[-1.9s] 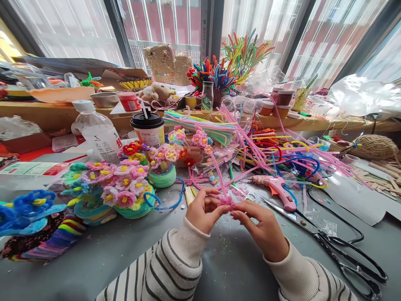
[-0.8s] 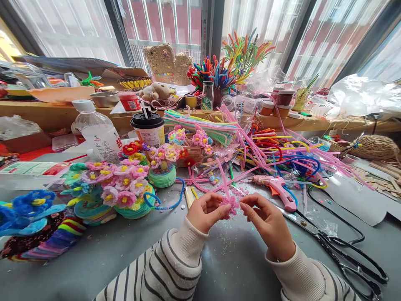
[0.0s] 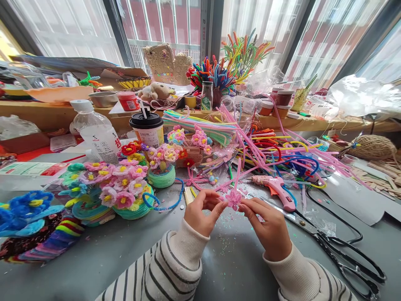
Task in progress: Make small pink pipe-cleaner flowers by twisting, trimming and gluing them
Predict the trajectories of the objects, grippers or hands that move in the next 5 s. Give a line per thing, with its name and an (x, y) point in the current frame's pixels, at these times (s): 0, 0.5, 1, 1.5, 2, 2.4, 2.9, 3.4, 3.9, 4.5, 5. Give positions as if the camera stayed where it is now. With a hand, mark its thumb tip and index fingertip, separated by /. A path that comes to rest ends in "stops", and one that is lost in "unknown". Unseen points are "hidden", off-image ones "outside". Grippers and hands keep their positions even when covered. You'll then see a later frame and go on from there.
pink pipe-cleaner flower with stem: (234, 198) (233, 199) (231, 202) (229, 203) (228, 203) (229, 203) (227, 205) (227, 208) (228, 210) (227, 207) (233, 207)
left hand: (228, 205)/(221, 200) (226, 210)/(227, 204) (224, 209)/(226, 205) (223, 208)/(225, 207) (221, 208)/(223, 209) (222, 208)/(225, 209) (231, 208)/(226, 205) (230, 208)/(222, 208) (231, 208)/(223, 208) (231, 207)/(224, 206) (237, 215)/(232, 216)
right hand: (244, 209)/(238, 206) (242, 209)/(237, 208) (239, 210)/(234, 210) (238, 211)/(232, 212) (238, 211)/(232, 214) (237, 210)/(232, 213) (238, 213)/(233, 216) (236, 216)/(231, 207) (236, 216)/(231, 213) (239, 212)/(233, 213) (241, 207)/(239, 214)

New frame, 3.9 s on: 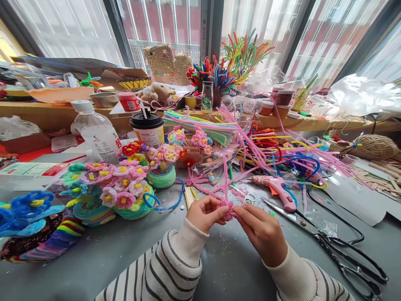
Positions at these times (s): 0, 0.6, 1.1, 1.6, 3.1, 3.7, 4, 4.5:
pink pipe-cleaner flower with stem: (228, 210) (227, 207) (233, 207) (233, 208) (230, 216) (200, 191) (215, 214) (239, 212)
left hand: (232, 208)/(223, 208) (232, 208)/(225, 206) (238, 215)/(232, 216) (238, 212)/(234, 222) (240, 226)/(229, 217) (206, 198)/(198, 185) (219, 223)/(215, 193) (208, 191)/(206, 188)
right hand: (237, 216)/(231, 213) (240, 212)/(233, 214) (241, 207)/(239, 215) (241, 212)/(237, 217) (238, 216)/(235, 229) (244, 206)/(240, 219) (237, 211)/(226, 198) (248, 200)/(244, 192)

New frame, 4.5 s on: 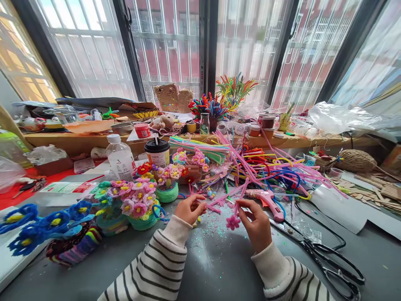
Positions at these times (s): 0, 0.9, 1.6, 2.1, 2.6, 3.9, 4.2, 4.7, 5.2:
pink pipe-cleaner flower with stem: (233, 221) (247, 184) (238, 191) (224, 200) (229, 194) (218, 201) stops
short yellow pipe cleaner: (199, 218) (199, 218) (199, 218) (199, 218) (199, 218) (199, 218) (199, 218) (199, 218) (200, 207)
curved blue pipe cleaner: (175, 205) hidden hidden hidden hidden (172, 227) (170, 215) stops
cream rectangular lighter: (191, 208) (191, 208) (191, 208) (194, 221) (185, 202) stops
left hand: (206, 203)/(205, 201) (195, 197)/(197, 193) (193, 200)/(195, 198) (191, 197)/(196, 196) (191, 190)/(193, 182) (152, 244)/(157, 244) (165, 224)/(167, 226) (189, 233)/(194, 236) (202, 214)/(203, 218)
right hand: (240, 210)/(237, 203) (248, 203)/(249, 203) (240, 210)/(242, 211) (238, 209)/(237, 209) (236, 210)/(236, 210) (230, 215)/(230, 218) stops

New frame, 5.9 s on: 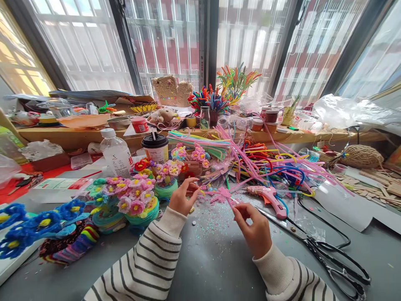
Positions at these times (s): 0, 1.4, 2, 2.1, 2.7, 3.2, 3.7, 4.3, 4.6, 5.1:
pink pipe-cleaner flower with stem: (224, 195) (222, 186) (209, 203) stops
short yellow pipe cleaner: (201, 192) (202, 184) (207, 190) (211, 194) (216, 198) (220, 200) (217, 204) (216, 219) (214, 216) (218, 207)
left hand: (199, 190)/(198, 181) (191, 183)/(184, 180) (196, 186)/(191, 183) (200, 188)/(195, 185) (207, 193)/(200, 191) (211, 199)/(206, 195) (211, 198)/(206, 195) (220, 217)/(220, 209) (221, 213)/(220, 216) (218, 210)/(218, 211)
right hand: (235, 211)/(234, 212) (230, 199)/(228, 202) (224, 211)/(222, 209) (223, 211)/(222, 201) (227, 204)/(225, 205) (232, 198)/(226, 205) (224, 206)/(221, 209) (223, 209)/(223, 206) (224, 208)/(223, 210) (227, 209)/(222, 204)

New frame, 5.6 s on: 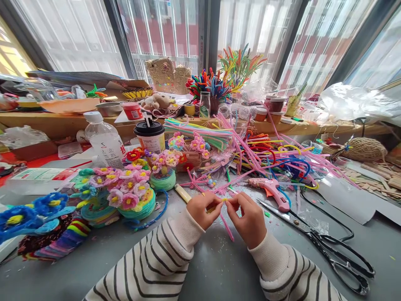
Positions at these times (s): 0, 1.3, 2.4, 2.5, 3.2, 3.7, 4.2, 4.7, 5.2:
short yellow pipe cleaner: (224, 200) (225, 205) (223, 201) (225, 202) (230, 204) (229, 202) (216, 189) stops
small scissors: hidden hidden hidden hidden hidden hidden (242, 197) (243, 195) (243, 185)
left hand: (222, 204)/(221, 207) (228, 207)/(225, 206) (229, 209)/(223, 210) (231, 210)/(224, 209) (232, 212)/(231, 221) (228, 207)/(228, 213) (212, 194)/(211, 197) stops
right hand: (228, 202)/(229, 208) (230, 199)/(226, 198) (230, 197)/(229, 205) (232, 195)/(230, 205) (234, 193)/(231, 203) (236, 192)/(234, 199) (249, 201)/(250, 200) (248, 200)/(250, 203) (240, 193)/(247, 200)

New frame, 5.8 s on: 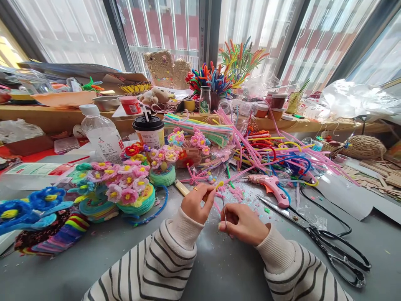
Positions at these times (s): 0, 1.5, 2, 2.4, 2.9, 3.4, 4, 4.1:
short yellow pipe cleaner: (219, 185) (221, 190) (222, 191) (221, 191) (203, 181) stops
small scissors: (224, 209) (225, 203) (226, 204) (226, 204) (236, 198) (231, 196) (226, 201) (226, 199)
left hand: (214, 192)/(216, 194) (215, 193)/(218, 193) (214, 195)/(220, 195) (215, 194)/(218, 195) (200, 185)/(199, 185) (200, 185)/(205, 182) (198, 184)/(202, 179) (194, 184)/(200, 180)
right hand: (217, 225)/(224, 224) (219, 211)/(236, 225) (220, 208)/(233, 232) (220, 210)/(236, 227) (227, 201)/(237, 220) (228, 204)/(239, 217) (226, 209)/(233, 223) (225, 209)/(232, 222)

